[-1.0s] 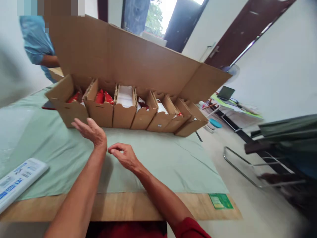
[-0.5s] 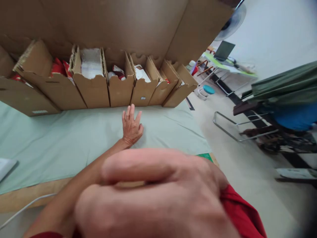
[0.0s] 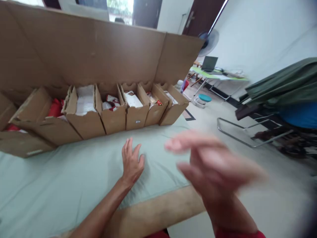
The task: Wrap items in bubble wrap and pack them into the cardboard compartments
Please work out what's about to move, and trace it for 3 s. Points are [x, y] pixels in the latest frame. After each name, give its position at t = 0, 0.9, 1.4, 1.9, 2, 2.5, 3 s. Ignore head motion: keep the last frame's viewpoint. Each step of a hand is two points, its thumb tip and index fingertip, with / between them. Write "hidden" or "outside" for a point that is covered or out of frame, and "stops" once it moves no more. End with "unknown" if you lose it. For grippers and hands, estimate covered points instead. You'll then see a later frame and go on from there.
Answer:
small bubble wrap piece: hidden hidden hidden hidden [181, 96] [142, 174] [140, 166]
small bubble wrap piece: hidden [154, 99] [154, 99] [154, 99] [154, 99] [154, 99] [166, 89]
left hand: [139, 153]/[141, 144] [135, 159]/[138, 154] [135, 159]/[138, 155] [135, 158]/[138, 155] [135, 158]/[138, 152] [134, 154]/[135, 153] [131, 155]/[129, 158]
right hand: [178, 140]/[176, 127] [176, 101]/[178, 104] unknown

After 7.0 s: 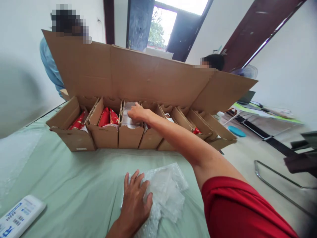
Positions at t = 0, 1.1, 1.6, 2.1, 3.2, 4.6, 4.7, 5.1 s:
bunch of bubble wrap pieces: [162, 194] [155, 193] [151, 200] [140, 186] [155, 215] [1, 159] [11, 146] [10, 160]
left hand: [146, 191]/[150, 184] [139, 191]/[143, 182] [137, 194]/[135, 176] [142, 193]/[143, 183] [144, 214]/[137, 198] [4, 170]/outside [16, 156]/outside [6, 153]/outside
right hand: [134, 119]/[132, 119] [112, 120]/[111, 122] [137, 176]/[138, 174] unknown

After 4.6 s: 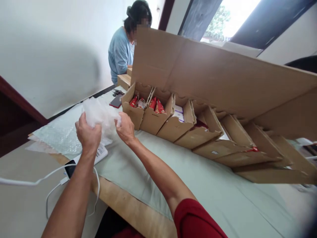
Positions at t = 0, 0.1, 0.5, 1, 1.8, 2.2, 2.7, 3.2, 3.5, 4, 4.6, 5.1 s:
open cardboard compartment with a Super Meat box: [282, 167] [282, 167] [282, 167] [282, 167] [282, 167] [282, 178] [263, 215] [234, 196] [200, 165] [199, 158] [209, 161] [208, 157]
bunch of bubble wrap pieces: [101, 117] [102, 111] [96, 121] [95, 117] hidden hidden hidden hidden hidden hidden [84, 118] [84, 118]
left hand: [98, 124]/[84, 113] [99, 118]/[88, 108] [93, 114]/[85, 106] [101, 120]/[96, 112] [178, 209]/[182, 198] [166, 205]/[170, 196] [197, 212]/[198, 187] [199, 198]/[192, 174] [182, 170]/[177, 158] [176, 162]/[171, 154] [172, 164]/[171, 151] [162, 197]/[168, 183]
right hand: [117, 121]/[117, 117] [115, 118]/[115, 113] [106, 123]/[102, 114] [127, 150]/[123, 144] [314, 197]/[313, 183] [293, 188]/[298, 184] [240, 183]/[230, 179] [289, 234]/[281, 214] [219, 190]/[218, 176] [266, 172]/[273, 160] [298, 179]/[296, 176] [126, 140]/[122, 137]

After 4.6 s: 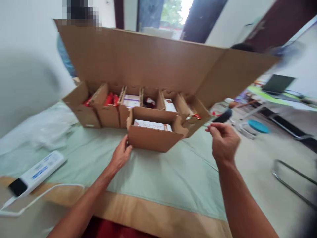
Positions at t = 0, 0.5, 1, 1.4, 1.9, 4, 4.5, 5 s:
long folded bubble wrap sheet: hidden [43, 124] [26, 125] [35, 155] [139, 178] [144, 165] [150, 166] [144, 169]
left hand: [130, 146]/[130, 136] [126, 177]/[131, 164] [129, 170]/[134, 162] [108, 163]/[111, 153] [107, 181]/[104, 177] [109, 159]/[108, 153] [118, 156]/[122, 150] [130, 156]/[133, 157]
right hand: [209, 126]/[209, 124] [79, 137]/[75, 136] [64, 124]/[60, 125] [87, 146]/[93, 145] [192, 179]/[194, 181] unknown

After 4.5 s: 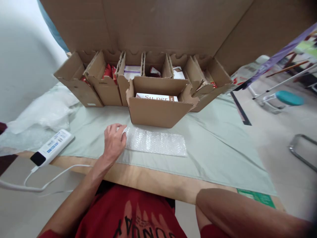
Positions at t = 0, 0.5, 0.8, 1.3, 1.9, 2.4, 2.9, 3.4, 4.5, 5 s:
long folded bubble wrap sheet: [153, 142] [146, 145] [146, 149] [144, 150] [140, 147] [140, 163] [140, 163] [144, 148] [140, 148] [137, 149]
left hand: [120, 134]/[123, 127] [133, 133]/[136, 135] [133, 137]/[136, 137] [134, 143]/[136, 139] [133, 143]/[133, 147] [113, 181]/[117, 171] [107, 143]/[106, 138] [118, 138]/[115, 127] [138, 149]/[137, 135] [131, 145]/[130, 133]

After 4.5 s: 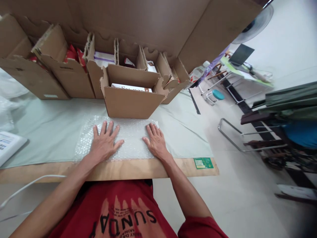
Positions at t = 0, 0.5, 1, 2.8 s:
long folded bubble wrap sheet: [124, 139] [121, 140] [122, 140] [125, 147]
left hand: [121, 140]/[119, 126] [114, 137]/[112, 125] [103, 145]/[100, 132] unknown
right hand: [142, 137]/[146, 126] [137, 135]/[142, 124] [155, 144]/[158, 134] [162, 144]/[164, 134]

